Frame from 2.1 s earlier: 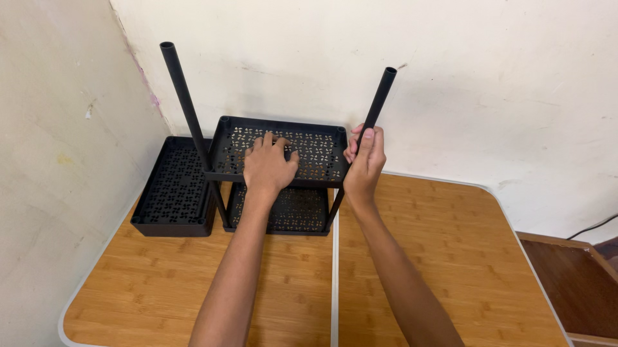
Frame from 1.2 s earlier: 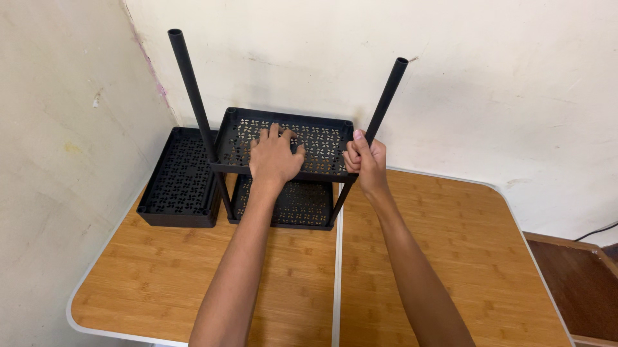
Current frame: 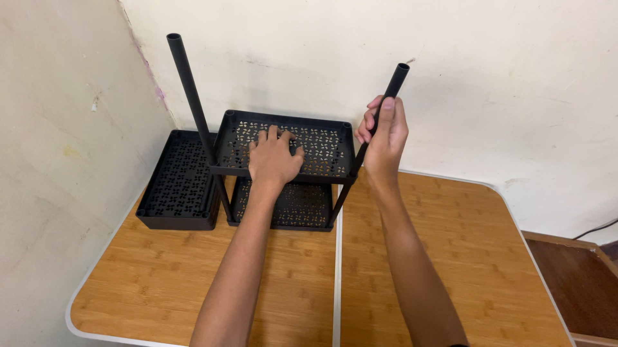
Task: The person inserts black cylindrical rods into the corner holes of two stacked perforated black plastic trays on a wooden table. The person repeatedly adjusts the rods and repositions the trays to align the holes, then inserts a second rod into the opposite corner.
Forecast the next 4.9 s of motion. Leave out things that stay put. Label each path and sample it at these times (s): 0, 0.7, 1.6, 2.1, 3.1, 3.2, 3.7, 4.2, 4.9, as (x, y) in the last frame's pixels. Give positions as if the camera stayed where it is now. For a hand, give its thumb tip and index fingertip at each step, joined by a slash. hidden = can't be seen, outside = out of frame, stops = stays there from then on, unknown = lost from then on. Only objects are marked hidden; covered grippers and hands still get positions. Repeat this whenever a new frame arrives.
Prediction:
black cylindrical rod: (194, 102) (194, 102) (215, 113) stops
black cylindrical rod: (378, 120) (375, 121) (390, 119) stops
left hand: (298, 151)/(289, 139) (299, 151)/(290, 138) (217, 105)/(230, 129) (214, 107)/(221, 141) (203, 46)/(216, 79) (199, 46)/(216, 78) (195, 49)/(214, 79) (194, 51)/(214, 82) (212, 103)/(232, 126)
right hand: (390, 101)/(370, 111) (364, 126)/(360, 154) (381, 114)/(371, 138) (376, 122)/(378, 148) (412, 65)/(395, 94) (415, 66)/(396, 95) (409, 94)/(388, 96) (372, 120)/(372, 145) (375, 121)/(372, 145)

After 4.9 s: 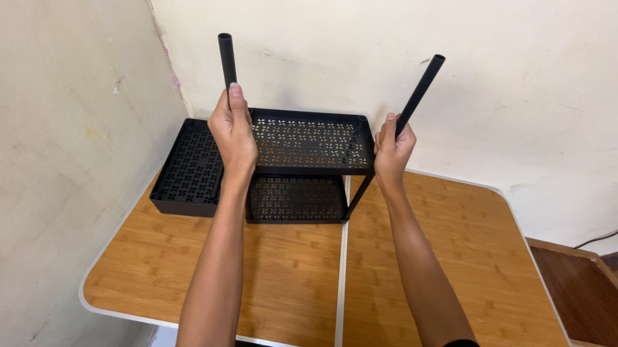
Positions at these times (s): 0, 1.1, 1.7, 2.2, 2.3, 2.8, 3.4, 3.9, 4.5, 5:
left hand: (235, 87)/(252, 111) (229, 85)/(242, 119) (236, 112)/(247, 142) (233, 108)/(240, 140) (233, 110)/(241, 142) (231, 111)/(238, 142) (227, 37)/(243, 59) (208, 38)/(233, 71) (210, 52)/(230, 93) (227, 93)/(244, 116)
right hand: (392, 113)/(386, 138) (382, 123)/(389, 148) (384, 133)/(374, 148) (380, 131)/(385, 151) (385, 122)/(380, 128) (431, 47)/(410, 77) (431, 51)/(417, 82) (431, 55)/(418, 83) (433, 59)/(421, 88) (425, 80)/(406, 96)

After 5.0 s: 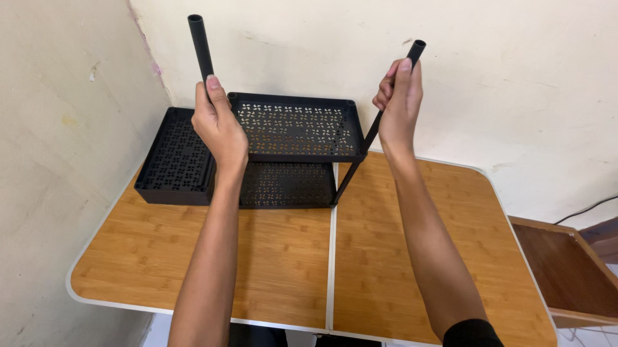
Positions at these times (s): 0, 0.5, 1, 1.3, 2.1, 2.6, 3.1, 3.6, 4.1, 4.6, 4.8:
black two-tier perforated tray rack: (292, 149) (284, 155) (284, 155) (283, 153) (287, 154) (284, 155) (286, 154) (281, 157) (287, 198) (296, 193) (303, 188)
black cylindrical rod: (210, 87) (198, 84) (199, 87) (201, 85) (204, 89) (207, 90) (204, 88) (192, 89) (185, 96) (206, 83) (221, 74)
black cylindrical rod: (390, 98) (381, 100) (383, 97) (383, 95) (389, 94) (383, 95) (389, 97) (383, 103) (356, 215) (364, 191) (349, 179)
left hand: (211, 78)/(229, 103) (196, 75)/(216, 106) (186, 74)/(204, 115) (196, 80)/(220, 106) (195, 86)/(212, 123) (203, 46)/(217, 63) (184, 20)/(211, 61) (155, 13)/(185, 63) (134, 18)/(170, 70) (191, 39)/(219, 57) (230, 87)/(230, 78)
right hand: (408, 62)/(390, 78) (370, 99)/(363, 121) (370, 97)/(376, 124) (375, 100)/(368, 114) (368, 101)/(378, 129) (398, 67)/(383, 74) (419, 45)/(395, 70) (380, 71)/(355, 85) (328, 127)/(312, 139) (324, 159)/(309, 133) (333, 158)/(320, 132)

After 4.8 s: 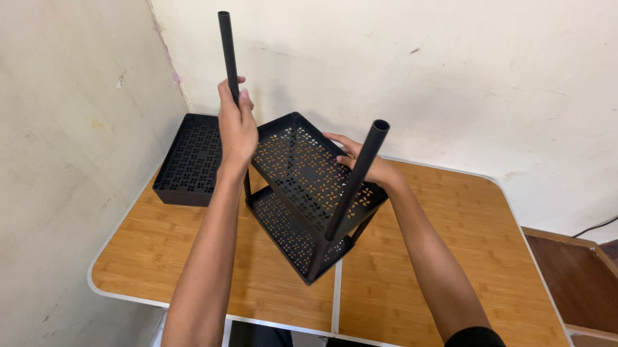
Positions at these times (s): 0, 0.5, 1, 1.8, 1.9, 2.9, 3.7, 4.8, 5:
black two-tier perforated tray rack: (309, 191) (315, 171) (316, 159) (316, 180) (319, 187) (317, 173) stops
black cylindrical rod: (233, 81) (269, 46) (312, 35) (376, 60) (389, 71) (399, 69) (396, 72) (398, 70) (399, 67)
black cylindrical rod: (354, 182) (302, 142) (274, 110) (241, 92) (243, 92) (252, 67) stops
left hand: (241, 93)/(240, 85) (286, 135)/(270, 113) (265, 125)/(292, 129) (238, 95)/(248, 129) (240, 95)/(249, 127) (262, 58)/(262, 88) (262, 65)/(257, 91) stops
right hand: (339, 162)/(326, 136) (346, 148)/(343, 123) (351, 143)/(360, 122) (363, 136)/(370, 118) (360, 135)/(361, 114) (350, 130)/(352, 118) (376, 88)/(374, 101) (376, 89)/(387, 110) (376, 90)/(385, 112)

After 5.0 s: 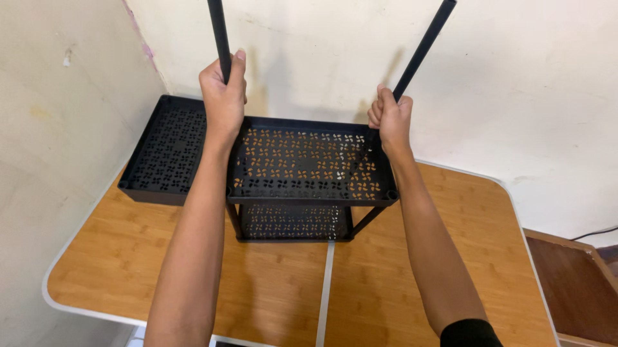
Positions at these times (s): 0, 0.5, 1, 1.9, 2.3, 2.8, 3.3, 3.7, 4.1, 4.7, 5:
black two-tier perforated tray rack: (306, 178) (307, 182) (300, 184) (302, 191) (306, 188) (306, 188) (306, 189) (305, 188) (303, 188) (304, 185) (309, 180)
left hand: (242, 54)/(238, 86) (240, 52)/(236, 83) (244, 52)/(238, 84) (235, 58)/(230, 76) (242, 48)/(238, 75) (241, 53)/(235, 84) (241, 44)/(234, 81) (233, 50)/(237, 79) (234, 52)/(230, 81) (303, 143)/(289, 104) (303, 143)/(292, 109)
right hand: (381, 86)/(390, 114) (382, 83)/(388, 114) (347, 135)/(360, 124) (342, 160)/(350, 124) (344, 160)/(353, 125) (342, 159)/(351, 123) (344, 160)/(354, 123) (344, 158)/(352, 122) (345, 156)/(350, 122) (362, 143)/(371, 123) (399, 94)/(406, 84)

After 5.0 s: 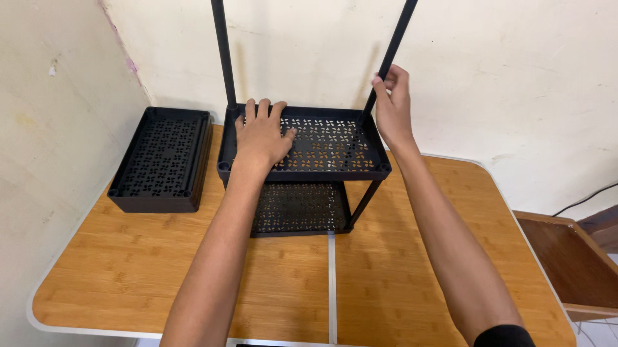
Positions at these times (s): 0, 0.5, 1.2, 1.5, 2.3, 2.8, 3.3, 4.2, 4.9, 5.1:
left hand: (293, 133)/(281, 103) (293, 134)/(282, 106) (243, 51)/(231, 46) (243, 42)/(239, 74) (241, 48)/(236, 74) (237, 47)/(234, 76) (231, 49)/(234, 73) (229, 39)/(230, 72) (232, 40)/(223, 75) (232, 51)/(222, 61)
right hand: (376, 80)/(382, 72) (374, 61)/(379, 85) (375, 61)/(381, 86) (376, 61)/(383, 87) (356, 90)/(381, 75) (332, 133)/(338, 110) (318, 145)/(329, 110) stops

